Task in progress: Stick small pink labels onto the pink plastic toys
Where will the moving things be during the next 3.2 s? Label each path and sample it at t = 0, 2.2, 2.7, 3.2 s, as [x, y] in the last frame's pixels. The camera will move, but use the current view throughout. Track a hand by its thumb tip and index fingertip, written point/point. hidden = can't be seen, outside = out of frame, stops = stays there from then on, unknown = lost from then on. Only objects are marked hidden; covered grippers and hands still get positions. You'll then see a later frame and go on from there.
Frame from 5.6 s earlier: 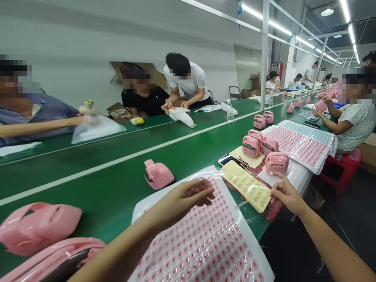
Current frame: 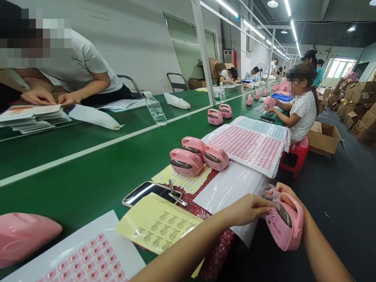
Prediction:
pink plastic toy radio: [285, 222] [344, 266] [331, 244] [322, 229]
clear plastic bag: [270, 196] [302, 199] [299, 202] [297, 204]
left hand: [274, 212]/[279, 209] [292, 277]/[284, 216] outside/[341, 266] [283, 227]/[277, 237]
right hand: [273, 194]/[276, 195] [321, 200]/[329, 204] unknown

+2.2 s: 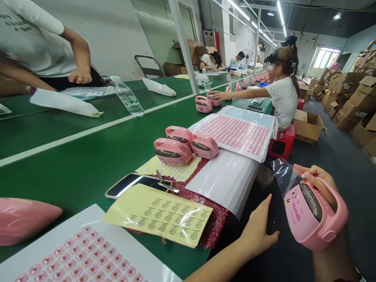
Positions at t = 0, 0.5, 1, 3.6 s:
pink plastic toy radio: [313, 213] [306, 202] [300, 194] [205, 190]
sheet of small pink labels: [88, 255] [88, 255] [88, 255] outside
left hand: [278, 238]/[271, 194] [316, 281]/[315, 223] [269, 199]/[265, 209] outside

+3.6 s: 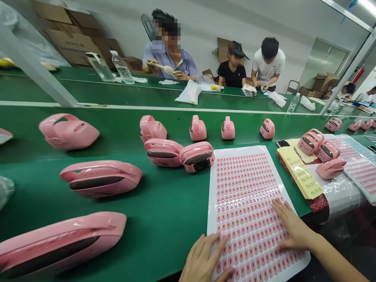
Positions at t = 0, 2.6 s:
sheet of small pink labels: [250, 211] [234, 180]
pink plastic toy radio: [62, 247] [151, 209]
left hand: [228, 268]/[229, 236] [160, 205]/[126, 217]
right hand: [275, 249]/[268, 206] [229, 122]/[236, 117]

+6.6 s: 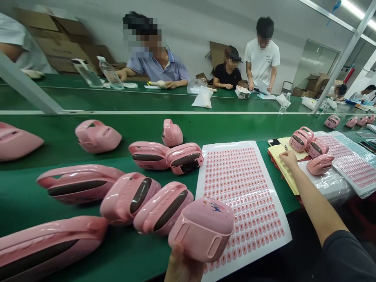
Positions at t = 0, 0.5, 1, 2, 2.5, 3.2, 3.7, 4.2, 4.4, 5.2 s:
pink plastic toy radio: [203, 229] [203, 229] [208, 223] [217, 211] [220, 215] [218, 215] [223, 223] [224, 218] [227, 212] [225, 207]
left hand: [176, 230]/[192, 208] [178, 232]/[190, 209] [190, 223]/[192, 204] [203, 208]/[196, 195] [206, 210]/[199, 197] [207, 210]/[202, 197] [211, 217]/[214, 202] [215, 213]/[214, 197] [219, 206]/[218, 194] [216, 201]/[216, 191]

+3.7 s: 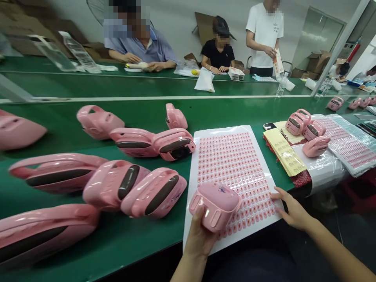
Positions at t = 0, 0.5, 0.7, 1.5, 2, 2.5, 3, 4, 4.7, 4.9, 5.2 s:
pink plastic toy radio: [216, 205] [216, 201] [218, 195] [217, 190] [216, 190] [221, 196] [213, 202] [213, 204] [208, 204] stops
left hand: [201, 201]/[206, 187] [204, 197]/[206, 182] [209, 190]/[210, 178] [205, 186]/[208, 176] [206, 185]/[207, 175] [203, 190]/[216, 180] [190, 205]/[206, 189] [193, 211]/[208, 191] [184, 211]/[198, 188] [179, 213]/[192, 189] [180, 216]/[194, 190]
right hand: [277, 204]/[273, 186] [272, 215]/[273, 196] [267, 216]/[264, 189] [274, 204]/[267, 195] [274, 204]/[267, 203] [255, 190]/[261, 173] [231, 198]/[244, 176] [240, 199]/[240, 194] [265, 204]/[266, 185] [272, 209]/[269, 195] [272, 208]/[267, 199]

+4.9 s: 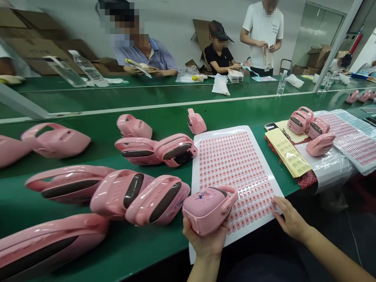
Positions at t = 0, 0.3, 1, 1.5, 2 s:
pink plastic toy radio: [209, 209] [209, 210] [211, 207] [233, 221] [235, 229]
left hand: [182, 220]/[195, 194] [185, 222]/[197, 195] [189, 218]/[199, 194] [226, 253]/[216, 200] [231, 257]/[225, 203]
right hand: [277, 212]/[273, 198] [277, 211]/[272, 202] [277, 205]/[274, 193] [241, 217]/[232, 179] [238, 220]/[215, 181]

